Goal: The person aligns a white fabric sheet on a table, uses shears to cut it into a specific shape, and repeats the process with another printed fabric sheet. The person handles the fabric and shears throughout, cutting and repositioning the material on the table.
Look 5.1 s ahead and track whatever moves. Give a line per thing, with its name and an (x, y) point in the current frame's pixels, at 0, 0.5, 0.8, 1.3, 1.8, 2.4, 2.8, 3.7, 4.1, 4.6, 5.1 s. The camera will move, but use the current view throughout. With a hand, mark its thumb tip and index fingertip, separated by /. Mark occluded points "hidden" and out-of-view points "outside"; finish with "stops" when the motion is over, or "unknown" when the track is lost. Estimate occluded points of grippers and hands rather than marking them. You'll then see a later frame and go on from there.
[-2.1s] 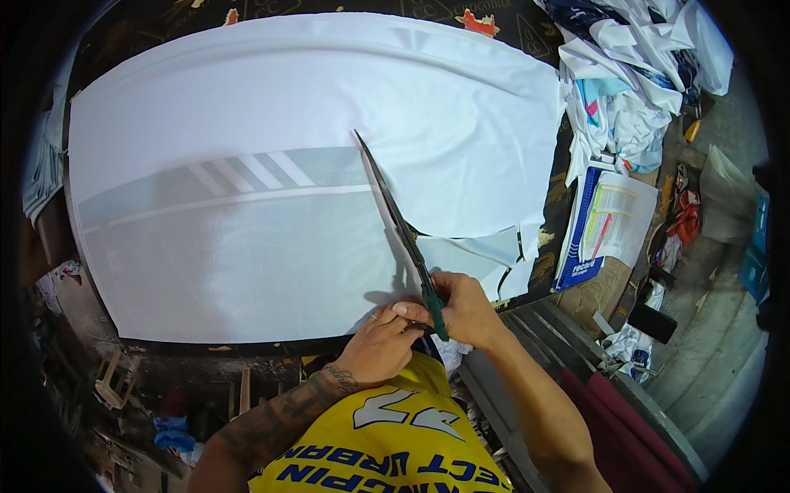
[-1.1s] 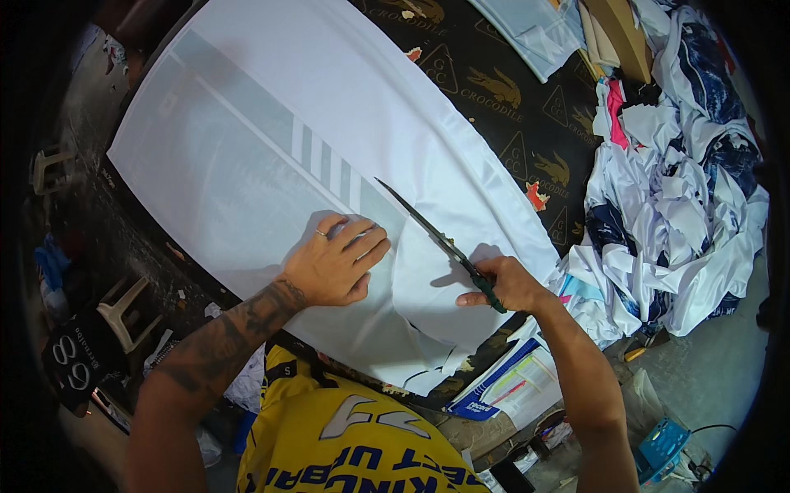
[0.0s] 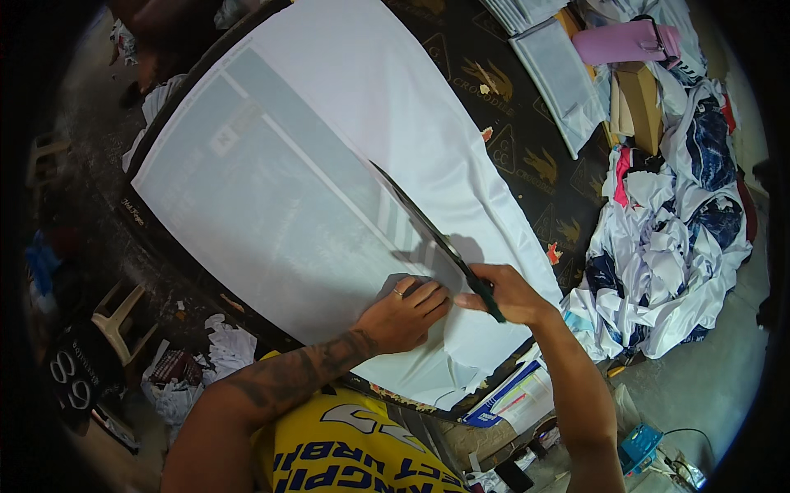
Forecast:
large green-handled shears: (444, 244) (415, 205) (383, 169) (333, 107) (468, 317) (366, 411) (365, 400) (360, 378) (361, 374) (385, 372) (409, 379)
grey printed fabric panel with white stripes: (284, 216) (284, 215) (291, 221) (303, 217) (323, 232) (374, 294) (400, 324) (386, 322) (389, 324) (389, 324) (396, 322)
large white fabric offcut: (407, 129) (407, 129) (407, 129) (407, 129) (447, 173) outside hidden hidden hidden hidden hidden
left hand: (423, 329)/(441, 302) (429, 336)/(444, 307) (428, 337)/(446, 308) (432, 335)/(449, 311) (401, 127)/(373, 68) (448, 400)/(470, 390) (459, 357)/(466, 354) (384, 348)/(410, 345) (382, 347)/(410, 342) (378, 349)/(407, 343) (388, 350)/(407, 345)
right hand: (449, 301)/(477, 296) (417, 267)/(462, 261) (385, 235)/(440, 230) (335, 169)/(391, 164) (424, 354)/(434, 376) (336, 421)/(327, 433) (335, 406)/(319, 415) (331, 382)/(321, 381) (333, 375)/(315, 380) (366, 373)/(338, 375) (396, 378)/(369, 376)

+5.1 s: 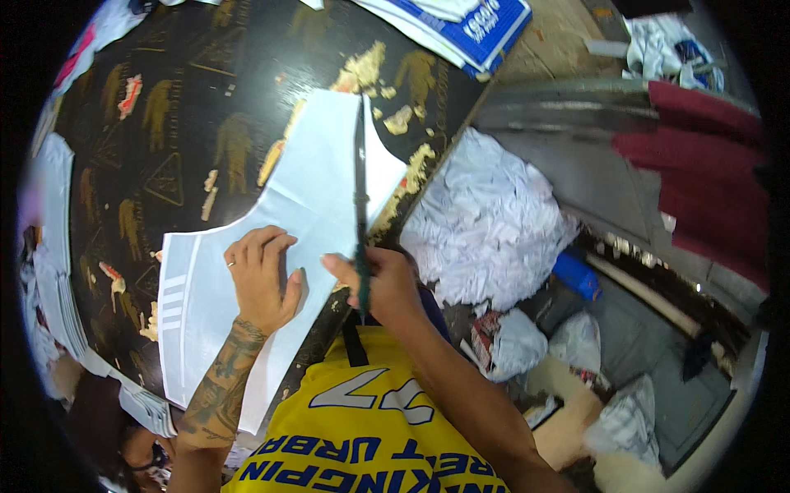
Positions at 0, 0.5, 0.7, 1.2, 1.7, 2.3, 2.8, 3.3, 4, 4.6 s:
large green-handled shears: (362, 207) (473, 77) (415, 109) (409, 120) (445, 92) (465, 149) (422, 172) (409, 177) (378, 190) (355, 188)
grey printed fabric panel with white stripes: (265, 259) (247, 297) (248, 286) (211, 312) (212, 325) (229, 317) (232, 316) (236, 310) (232, 300) (226, 305)
left hand: (297, 268)/(289, 241) (457, 259)/(450, 227) (220, 336)/(196, 362) (302, 235)/(275, 227) (318, 198)/(313, 197) (377, 238)/(363, 231) (382, 237)/(365, 229) stops
right hand: (330, 260)/(345, 278) (479, 151)/(518, 168) (432, 163)/(469, 169) (439, 169)/(479, 166) (487, 130)/(518, 121) (528, 168)/(522, 144) (488, 203)/(500, 167) (474, 210)/(494, 176) (438, 229)/(468, 188) (415, 218)/(433, 187)

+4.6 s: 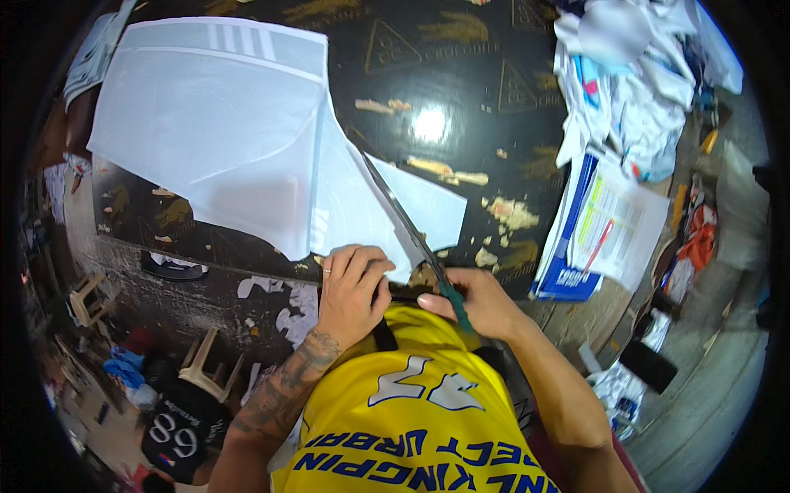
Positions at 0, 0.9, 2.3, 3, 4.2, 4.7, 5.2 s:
large green-handled shears: (417, 240) (471, 215) (379, 201) (356, 199) (360, 141) (601, 217) (598, 236)
grey printed fabric panel with white stripes: (253, 142) (259, 143) (221, 121) (224, 120) (220, 118) (233, 120) (233, 120)
narrow white fabric strip: hidden hidden hidden hidden (356, 58) (445, 72) (422, 120)
left hand: (382, 285)/(390, 264) (420, 259)/(424, 217) (342, 190)/(346, 176) (304, 194)/(307, 181) (295, 197)/(305, 182) (440, 112)/(440, 64) (420, 129)/(420, 113)
right hand: (422, 305)/(441, 301) (490, 267)/(512, 251) (366, 270)/(401, 276) (330, 267)/(365, 278) (333, 192)/(369, 220) (562, 255)/(571, 267) (584, 240)/(594, 237)

